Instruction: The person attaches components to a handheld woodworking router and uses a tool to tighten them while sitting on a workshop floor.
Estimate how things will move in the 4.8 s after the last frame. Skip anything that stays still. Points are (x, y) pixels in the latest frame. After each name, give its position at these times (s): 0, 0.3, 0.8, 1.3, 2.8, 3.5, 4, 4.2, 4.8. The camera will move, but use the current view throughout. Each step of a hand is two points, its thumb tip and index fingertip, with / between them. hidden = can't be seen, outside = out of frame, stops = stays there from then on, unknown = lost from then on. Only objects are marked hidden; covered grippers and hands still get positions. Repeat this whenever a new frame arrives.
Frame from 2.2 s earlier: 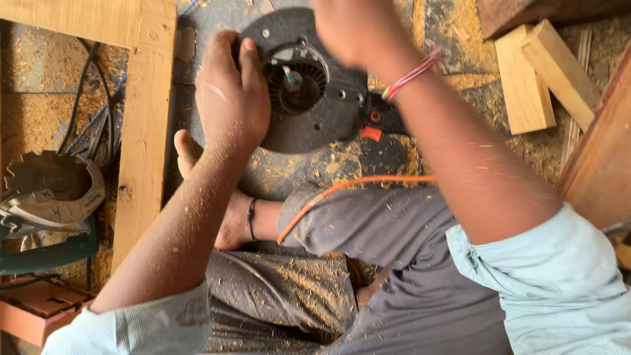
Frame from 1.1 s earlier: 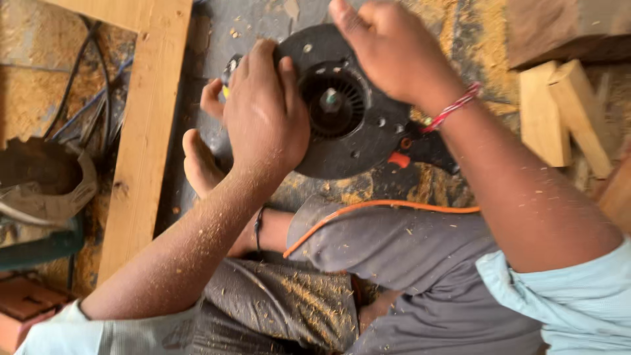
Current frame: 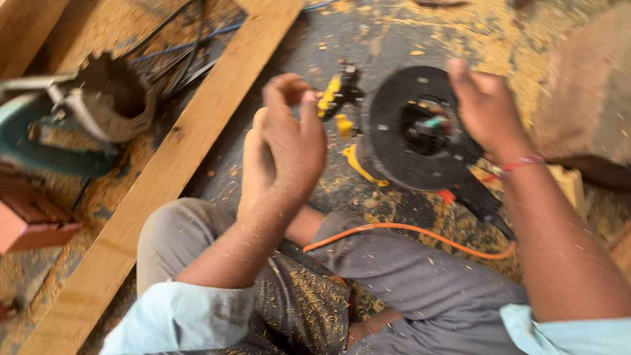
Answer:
left hand: (308, 98)/(300, 84) (345, 113)/(337, 115) (331, 112)/(346, 128) (320, 132)/(335, 106) (342, 133)/(332, 132) (342, 138)/(330, 123) (340, 132)/(341, 121) (346, 128)/(342, 126) (344, 119)/(338, 136)
right hand: (458, 64)/(473, 106) (462, 54)/(448, 87) (464, 57)/(460, 98) (458, 60)/(466, 104) (454, 61)/(462, 110) (454, 62)/(459, 111) (458, 66)/(443, 103) (463, 67)/(446, 99) (494, 66)/(466, 77)

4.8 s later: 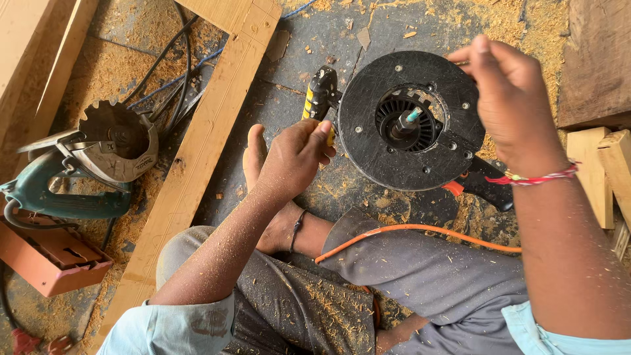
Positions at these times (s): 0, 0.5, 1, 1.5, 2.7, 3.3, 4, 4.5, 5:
black and yellow woodworking router: (406, 124) (404, 126) (405, 135) (399, 136) (398, 137) (397, 142) (409, 143) stops
left hand: (329, 125)/(328, 142) (327, 121)/(304, 115) (392, 58)/(373, 74) (405, 72)/(384, 73) (382, 71)/(380, 73) (400, 77)/(385, 81) (394, 70)/(376, 80) (383, 65)/(379, 67) (392, 69)/(397, 66)
right hand: (479, 43)/(453, 58) (435, 55)/(437, 87) (438, 55)/(451, 110) (438, 58)/(448, 113) unknown

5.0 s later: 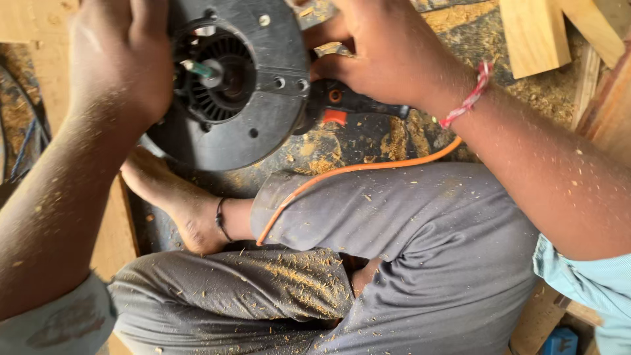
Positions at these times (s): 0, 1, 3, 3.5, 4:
black and yellow woodworking router: (225, 79) (212, 81) (228, 82) (226, 83) (220, 69)
left hand: (143, 5)/outside outside/(149, 26) outside (152, 27)/(147, 12) outside
right hand: (312, 73)/(306, 26) (301, 73)/outside outside unknown

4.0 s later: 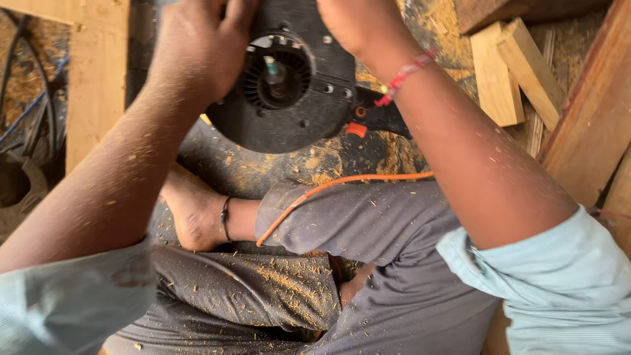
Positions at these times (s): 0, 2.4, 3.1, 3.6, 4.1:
left hand: outside/(243, 1) outside/(233, 34) outside (258, 7)/(246, 16) outside/(210, 7)
right hand: outside/(319, 2) (358, 85)/(362, 57) (347, 26)/(349, 22) unknown

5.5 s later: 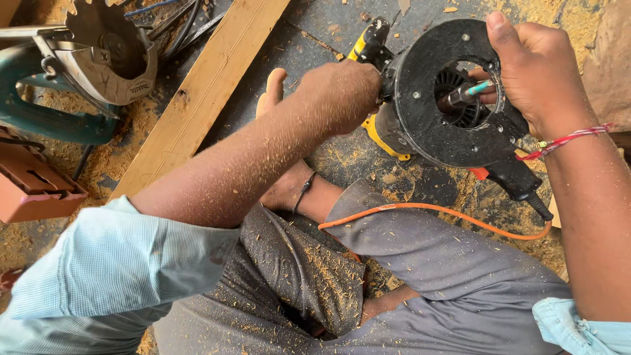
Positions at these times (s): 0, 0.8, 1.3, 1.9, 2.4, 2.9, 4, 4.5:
left hand: (362, 108)/(363, 100) (362, 103)/(360, 93) (365, 112)/(364, 103) (358, 118)/(358, 104) (351, 73)/(343, 40) (452, 21)/(425, 26) (452, 31)/(432, 26) (400, 26)/(390, 23)
right hand: (496, 19)/(489, 53) (494, 19)/(507, 67) (493, 18)/(512, 68) (530, 13)/(506, 39) (529, 31)/(502, 42) (512, 38)/(484, 55) (519, 44)/(498, 51) (499, 38)/(484, 55)

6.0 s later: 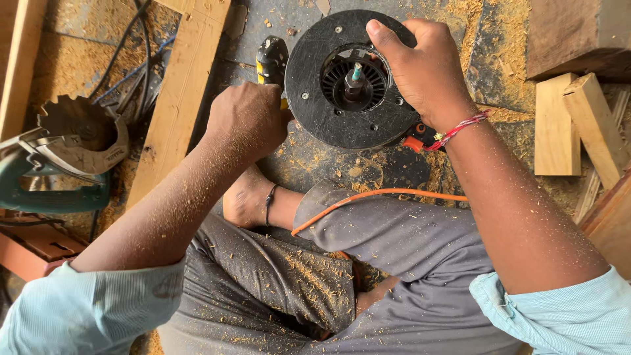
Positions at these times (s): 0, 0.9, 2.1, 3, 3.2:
black and yellow woodworking router: (353, 85) (362, 80) (375, 80) stops
left hand: (289, 120)/(268, 116) (253, 74)/(263, 51) (320, 45)/(328, 37) (322, 42)/(329, 33) (325, 43)/(332, 33)
right hand: (372, 29)/(386, 61) (449, 81)/(460, 35) (431, 99)/(460, 27) (431, 99)/(437, 49) (428, 95)/(437, 71)

